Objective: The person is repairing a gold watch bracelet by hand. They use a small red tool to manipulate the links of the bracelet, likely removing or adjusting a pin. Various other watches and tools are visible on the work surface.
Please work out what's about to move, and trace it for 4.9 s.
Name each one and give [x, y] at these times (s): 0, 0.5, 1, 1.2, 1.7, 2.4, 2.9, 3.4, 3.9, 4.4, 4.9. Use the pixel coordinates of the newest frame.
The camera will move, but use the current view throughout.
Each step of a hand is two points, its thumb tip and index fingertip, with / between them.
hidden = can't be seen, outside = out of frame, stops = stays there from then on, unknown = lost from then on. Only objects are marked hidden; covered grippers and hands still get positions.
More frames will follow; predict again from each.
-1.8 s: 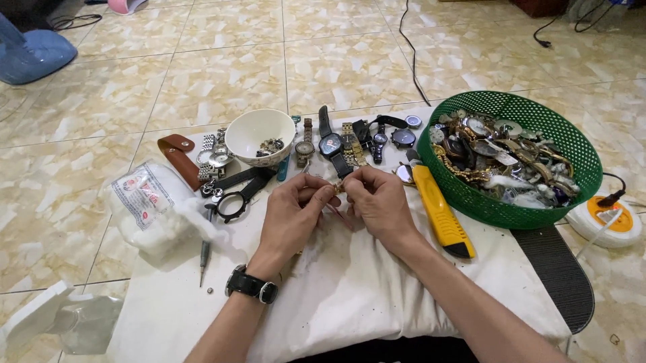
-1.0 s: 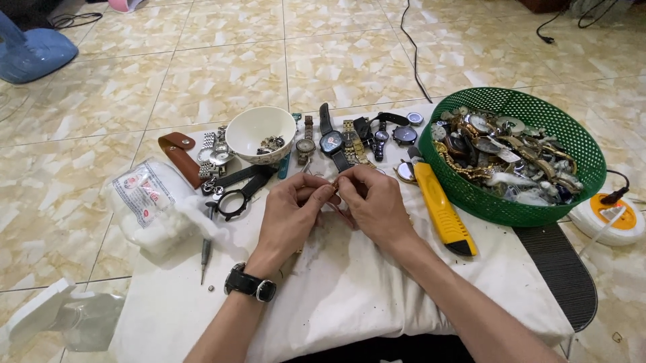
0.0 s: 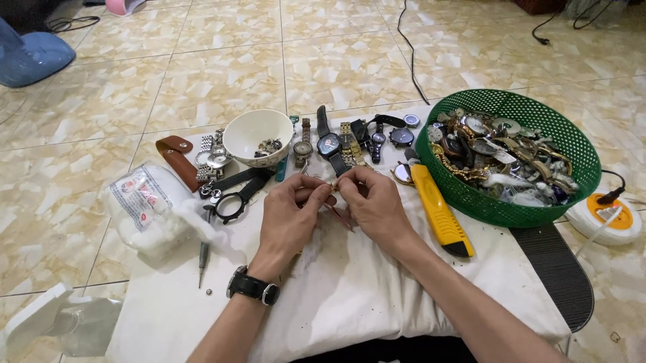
red curved tweezers: [340, 217] [340, 217] [341, 216] [342, 217] [340, 217] [342, 216] [342, 217] [340, 215] [336, 193] [331, 170] [324, 175]
small gold watch part: [334, 186] [333, 186] [332, 186] [332, 186] [330, 186] [328, 189] [328, 186] [330, 183] [327, 184] [315, 178] [320, 180]
left hand: [325, 188]/[329, 188] [329, 191]/[331, 189] [328, 192]/[332, 189] [328, 192]/[333, 191] [325, 191]/[329, 190] [325, 193]/[330, 192] [326, 191]/[330, 190] [327, 191]/[330, 186] [320, 187]/[321, 185] stops

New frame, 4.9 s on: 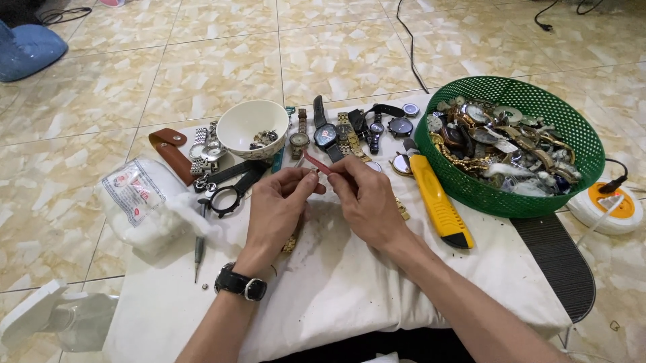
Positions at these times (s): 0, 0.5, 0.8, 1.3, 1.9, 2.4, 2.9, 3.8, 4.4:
red curved tweezers: [320, 165] [320, 164] [321, 166] [320, 165] [321, 164] [336, 158] stops
small gold watch part: [316, 171] [318, 171] [319, 173] [320, 173] [320, 171] [308, 162] [307, 160] [310, 158] [313, 159]
left hand: [312, 179]/[316, 175] [317, 178]/[320, 175] [318, 178]/[320, 175] [318, 179]/[323, 177] [319, 178]/[321, 175] [305, 171]/[309, 169] [302, 162]/[308, 161] [305, 160]/[313, 159] [309, 166]/[315, 163]
right hand: [331, 175]/[327, 175] [332, 174]/[326, 176] [331, 174]/[326, 176] [333, 173]/[328, 176] [333, 174]/[329, 174] [343, 171]/[340, 163] [332, 173]/[323, 172] [333, 173]/[325, 172] [339, 169]/[331, 170]

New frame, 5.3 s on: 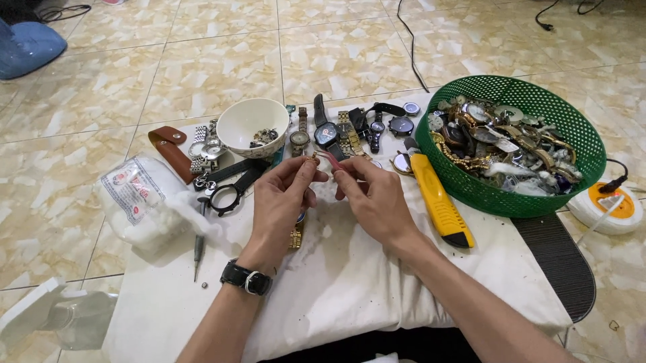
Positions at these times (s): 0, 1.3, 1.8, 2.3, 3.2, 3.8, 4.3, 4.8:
small gold watch part: [315, 158] [317, 162] [317, 163] [321, 161] [319, 161] [323, 163] [328, 168] [330, 166]
left hand: [310, 162]/[316, 161] [313, 164]/[319, 161] [315, 165]/[319, 166] [317, 164]/[323, 162] [317, 164]/[323, 164] [320, 167]/[325, 167] [322, 166]/[327, 170] [325, 168]/[330, 167]
right hand: [339, 172]/[331, 171] [339, 176]/[332, 183] [340, 171]/[332, 175] [340, 175]/[335, 179] [339, 173]/[333, 179] [344, 178]/[337, 182] [347, 173]/[340, 177] [349, 183]/[346, 188]

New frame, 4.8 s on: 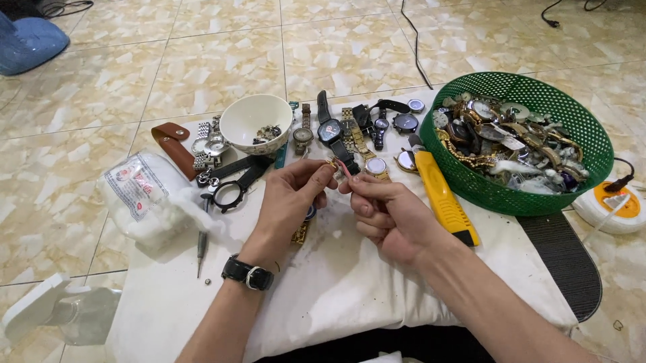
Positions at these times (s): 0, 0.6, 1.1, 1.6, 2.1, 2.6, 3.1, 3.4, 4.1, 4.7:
right hand: [351, 181]/[349, 186] [349, 181]/[340, 188] [350, 180]/[341, 189] [349, 179]/[349, 184] [348, 180]/[340, 186] [354, 180]/[346, 185] [357, 183]/[348, 184] [356, 179]/[354, 181] [352, 179]/[352, 186] [355, 173]/[350, 171]

